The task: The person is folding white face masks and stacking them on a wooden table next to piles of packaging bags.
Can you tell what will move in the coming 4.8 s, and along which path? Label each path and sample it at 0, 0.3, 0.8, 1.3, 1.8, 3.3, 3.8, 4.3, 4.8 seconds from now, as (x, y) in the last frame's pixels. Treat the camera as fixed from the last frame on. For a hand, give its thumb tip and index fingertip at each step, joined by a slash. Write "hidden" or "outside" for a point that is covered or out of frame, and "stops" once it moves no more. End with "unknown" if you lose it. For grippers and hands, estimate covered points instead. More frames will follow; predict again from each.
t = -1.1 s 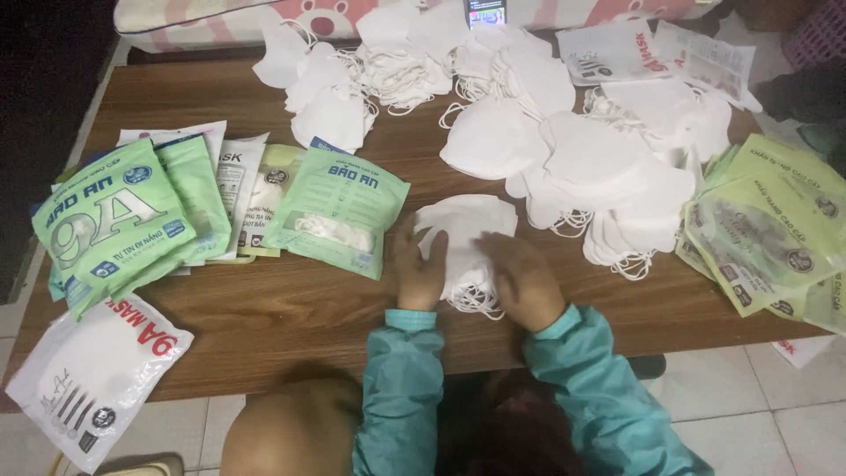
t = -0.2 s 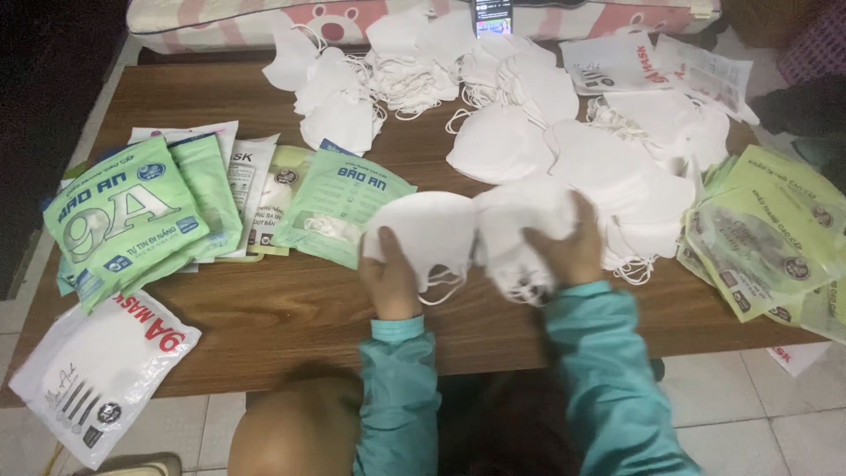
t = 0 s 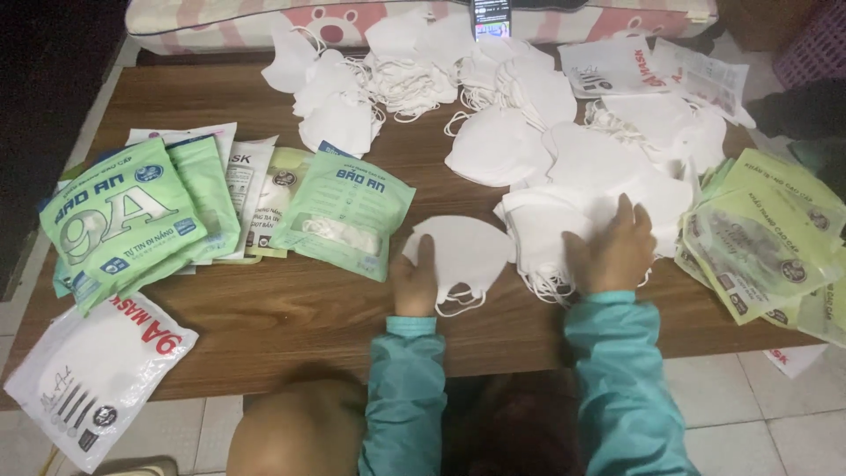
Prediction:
small stack of white masks: (460, 255) (462, 271) (476, 291) (473, 292) (461, 269) (464, 267) (467, 279) stops
white face mask: hidden hidden hidden hidden hidden (545, 228) (468, 269) stops
left hand: (429, 235)/(427, 228) (451, 246)/(446, 255) (455, 253)/(448, 254) (468, 265)/(459, 270) (443, 246)/(413, 225) (444, 251)/(447, 243) (450, 249)/(449, 247) (439, 253)/(415, 221) (443, 249)/(446, 240)
right hand: (567, 238)/(623, 198) (488, 267)/(515, 244) (516, 269)/(515, 261) (505, 262)/(503, 260) (540, 248)/(576, 213) (575, 230)/(577, 228) (485, 254)/(489, 238) (553, 244)/(575, 221) (574, 225)/(579, 217)

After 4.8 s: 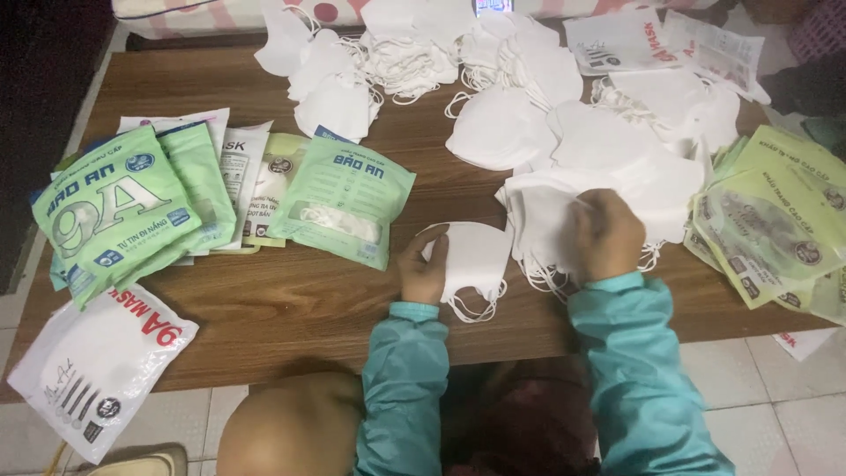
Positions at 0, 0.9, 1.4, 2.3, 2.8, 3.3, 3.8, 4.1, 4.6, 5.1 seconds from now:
small stack of white masks: (471, 259) (471, 261) (474, 263) (473, 264) (473, 264) (473, 263) (476, 280) (472, 273) (469, 274) (475, 268)
white face mask: (550, 222) (471, 257) (474, 259) hidden hidden hidden hidden hidden hidden hidden
white face mask: hidden (545, 217) (546, 211) (473, 260) (473, 260) (473, 259) hidden hidden hidden hidden
white face mask: hidden hidden hidden hidden (545, 216) (546, 226) (485, 257) (470, 258) (460, 262) hidden
white face mask: hidden hidden hidden hidden hidden hidden hidden hidden (510, 230) (475, 260)
left hand: (443, 235)/(446, 226) (442, 235)/(434, 217) (442, 236)/(446, 226) (442, 234)/(441, 226) (440, 239)/(443, 226) (440, 237)/(443, 228) (438, 236)/(447, 231) (424, 234)/(445, 239) (433, 235)/(445, 233) (450, 237)/(450, 237)
right hand: (578, 208)/(583, 200) (558, 233)/(573, 204) (559, 226)/(573, 214) (533, 227)/(540, 203) (560, 232)/(573, 212) (565, 208)/(565, 191) (505, 234)/(502, 214) (480, 230)/(484, 220) (537, 205)/(532, 196) (496, 232)/(495, 219)

